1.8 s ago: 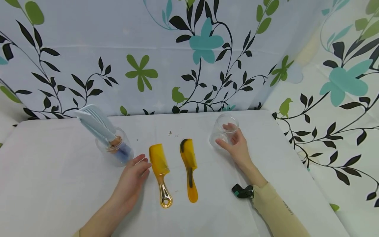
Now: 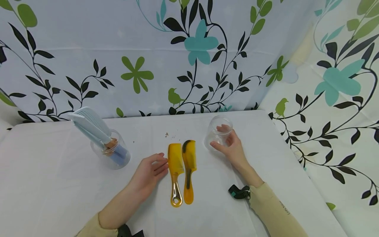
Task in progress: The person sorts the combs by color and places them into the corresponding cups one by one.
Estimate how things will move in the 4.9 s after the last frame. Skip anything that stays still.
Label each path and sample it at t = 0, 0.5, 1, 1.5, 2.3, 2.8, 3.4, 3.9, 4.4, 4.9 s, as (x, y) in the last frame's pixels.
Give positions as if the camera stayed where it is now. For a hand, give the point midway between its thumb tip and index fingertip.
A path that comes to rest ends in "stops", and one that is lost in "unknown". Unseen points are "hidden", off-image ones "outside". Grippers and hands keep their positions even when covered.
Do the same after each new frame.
yellow comb with a hole in its handle: (175, 174) (177, 174) (180, 165) (180, 163) (181, 161) (177, 163) (175, 160) (178, 154) (184, 144) (192, 136)
left hand: (160, 156) (167, 155) (175, 159) (175, 160) (177, 161) (177, 157) (173, 149) (175, 140) (179, 133) (186, 125)

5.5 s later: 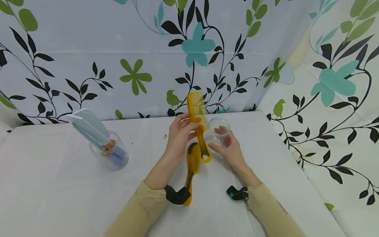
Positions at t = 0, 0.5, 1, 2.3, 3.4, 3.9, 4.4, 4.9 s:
yellow comb with a hole in its handle: (199, 128) (202, 117) (198, 110) (216, 127) stops
left hand: (192, 119) (192, 110) (190, 108) (204, 118) (192, 136) (186, 149) (184, 156) (188, 155)

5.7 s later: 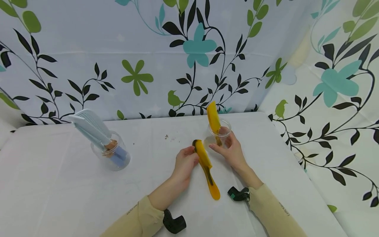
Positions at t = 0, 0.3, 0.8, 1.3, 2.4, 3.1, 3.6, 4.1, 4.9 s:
yellow comb with black streaks: (206, 169) (207, 168) (207, 168) (207, 168) (203, 162) (202, 151) (199, 143) (199, 131) (196, 111)
left hand: (194, 152) (194, 151) (193, 150) (194, 151) (191, 141) (187, 130) (185, 123) (183, 116) (179, 108)

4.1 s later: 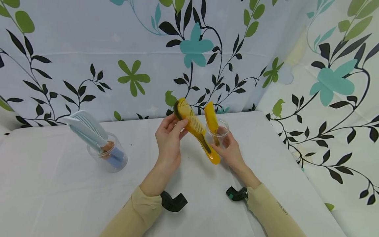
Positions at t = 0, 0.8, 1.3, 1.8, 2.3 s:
yellow comb with black streaks: (197, 132) (193, 111) (201, 115) (208, 121) (212, 125)
left hand: (180, 116) (176, 108) (186, 112) (193, 116) unknown

